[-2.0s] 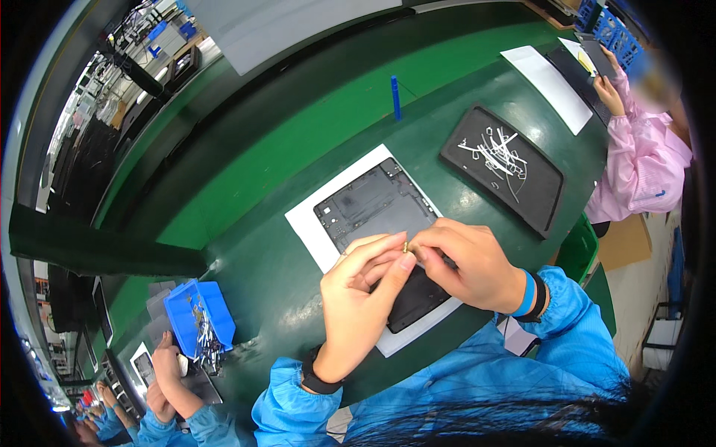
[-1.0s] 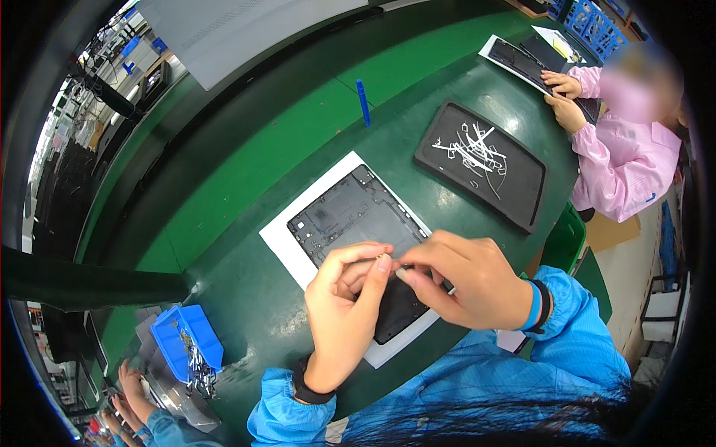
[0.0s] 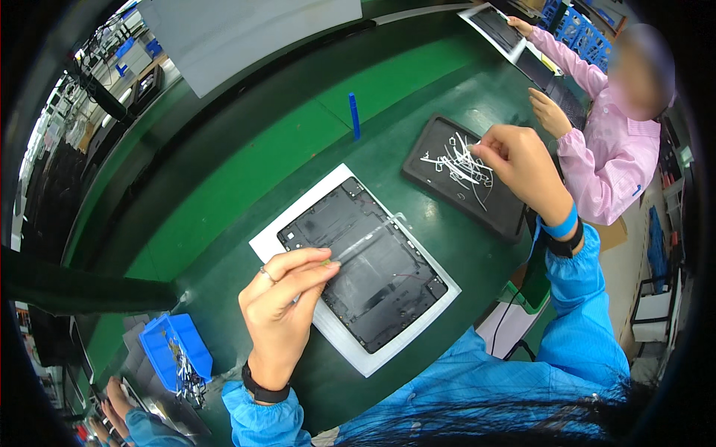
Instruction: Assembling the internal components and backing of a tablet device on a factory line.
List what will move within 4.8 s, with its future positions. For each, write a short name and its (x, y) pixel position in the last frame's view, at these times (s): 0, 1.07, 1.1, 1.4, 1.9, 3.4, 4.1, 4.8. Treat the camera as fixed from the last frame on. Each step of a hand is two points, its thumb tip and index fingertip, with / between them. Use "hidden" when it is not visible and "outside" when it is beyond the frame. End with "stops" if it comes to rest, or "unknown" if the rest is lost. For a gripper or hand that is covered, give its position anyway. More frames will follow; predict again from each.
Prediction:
thin flex ribbon cable: (367, 238) (309, 254) (309, 254) (314, 251) (326, 238) (334, 241) (354, 270) (349, 255)
left hand: (325, 275)/(329, 266) (292, 287)/(298, 266) (292, 289)/(299, 266) (311, 294)/(314, 262) (325, 296)/(320, 268) (329, 311)/(318, 279) (342, 318)/(326, 285) (353, 317)/(331, 282)
right hand: (476, 152)/(484, 151) (327, 249)/(338, 248) (328, 250)/(339, 249) (328, 247)/(338, 244) (358, 225)/(364, 223) (359, 226)/(372, 221) unknown

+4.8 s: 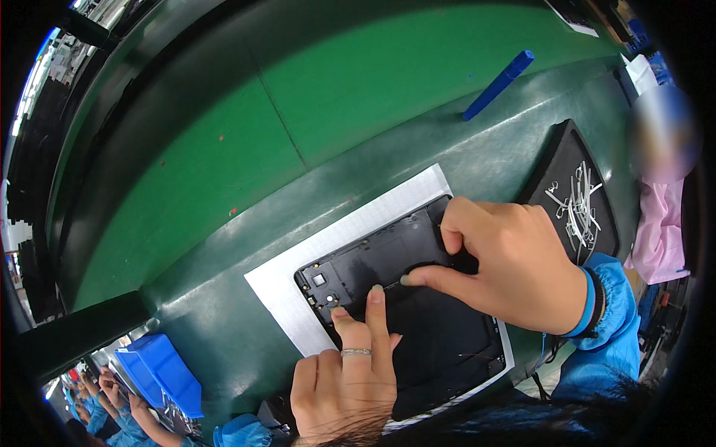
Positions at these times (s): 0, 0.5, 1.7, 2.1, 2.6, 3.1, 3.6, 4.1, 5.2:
black tablet back housing: (405, 313) (405, 313) (405, 313) (409, 311) (342, 266) (254, 111) (223, 101) (201, 112) (127, 192)
white foam sheet: (389, 303) (389, 303) (389, 303) (392, 302) (331, 262) (255, 120) (220, 109) (197, 124) (135, 183)
thin flex ribbon cable: (393, 286) (400, 278) (409, 350) (409, 350) (409, 350) hidden hidden hidden hidden
right hand: (429, 267)/(471, 250) (445, 258)/(474, 239) unknown

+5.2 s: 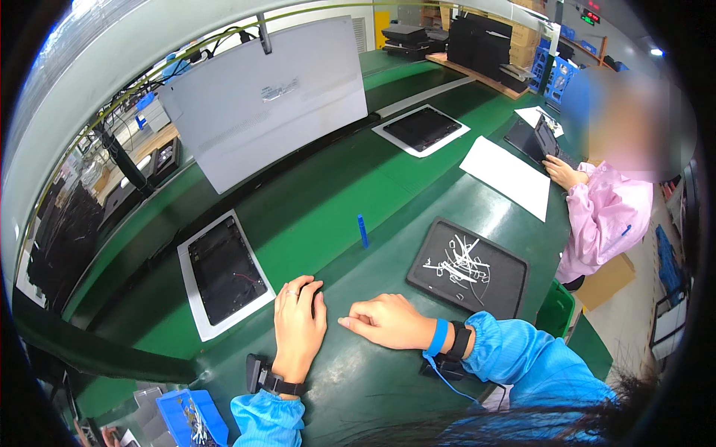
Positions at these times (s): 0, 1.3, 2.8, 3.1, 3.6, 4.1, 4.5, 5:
black tablet back housing: (422, 129) (422, 129) (422, 129) (401, 142) (387, 156) (319, 224) (305, 263) (306, 338)
white foam sheet: (422, 131) (422, 131) (422, 131) (399, 145) (387, 158) (315, 228) (301, 272) (314, 337)
left hand: (319, 297)/(317, 285) (327, 291)/(327, 281) (326, 294)/(327, 279) (328, 294)/(329, 279) (329, 293)/(330, 278) (283, 274)/(283, 265) (309, 301)/(305, 285) (358, 382)/(327, 364)
right hand: (343, 323)/(359, 325) (355, 241)/(353, 222) (346, 220)/(358, 210) (379, 199)/(386, 183) (362, 209)/(367, 197) (319, 278)/(307, 262) (337, 341)/(318, 319) (364, 276)/(375, 241)

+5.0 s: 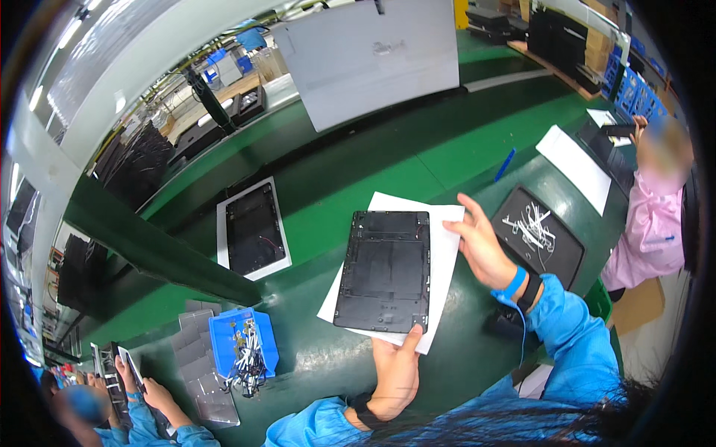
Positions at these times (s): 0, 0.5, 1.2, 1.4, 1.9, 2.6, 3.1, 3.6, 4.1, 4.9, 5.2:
black tablet back housing: (386, 270) (422, 280) (427, 288) (419, 290) (430, 310) (427, 320) (430, 308) stops
white foam sheet: (394, 270) (417, 289) (427, 295) (419, 297) (432, 314) (431, 324) (428, 314) (421, 310) stops
blue pen-shaped tool: (505, 164) (505, 164) (505, 164) (505, 164) (505, 164) (505, 164) (505, 164) (388, 275) (424, 382) (504, 361) (493, 313)
left hand: (421, 328)/(393, 306) (373, 353)/(369, 320) (346, 289)/(347, 273) (335, 301)/(331, 280) (416, 407)/(416, 383) (382, 285)/(373, 254) (392, 311)/(374, 264) (398, 325)/(375, 270) (395, 323)/(379, 267) (462, 385)/(463, 325) (462, 385)/(461, 328)
right hand: (446, 223)/(457, 197) (468, 223)/(464, 208) (493, 286)/(491, 277) (484, 280)/(482, 275) (411, 243)/(406, 233) (426, 263)/(419, 232) (507, 159)/(525, 153) (384, 282)/(384, 277) (426, 393)/(418, 385) (487, 361)/(491, 351) (477, 323)/(481, 314)

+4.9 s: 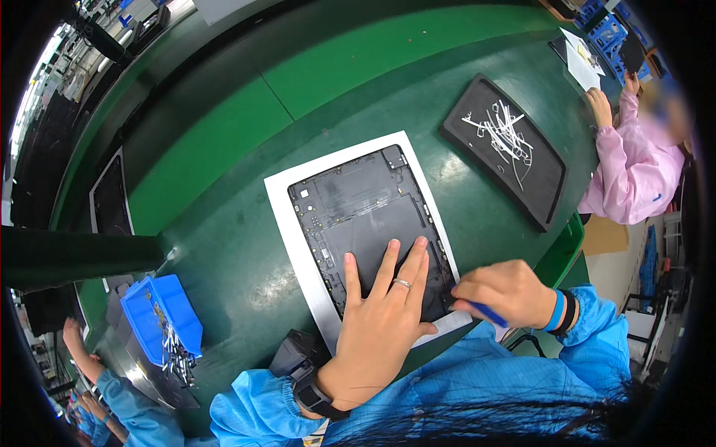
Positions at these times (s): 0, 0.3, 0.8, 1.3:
blue pen-shaped tool: (481, 307) (465, 245) (466, 234) (473, 201)
left hand: (429, 332)/(423, 257) (429, 332)/(420, 261) (431, 330)/(442, 266) (433, 330)/(445, 274)
right hand: (458, 303)/(462, 292) (442, 255)/(446, 243) (443, 252)/(443, 245) (447, 221)/(444, 213)

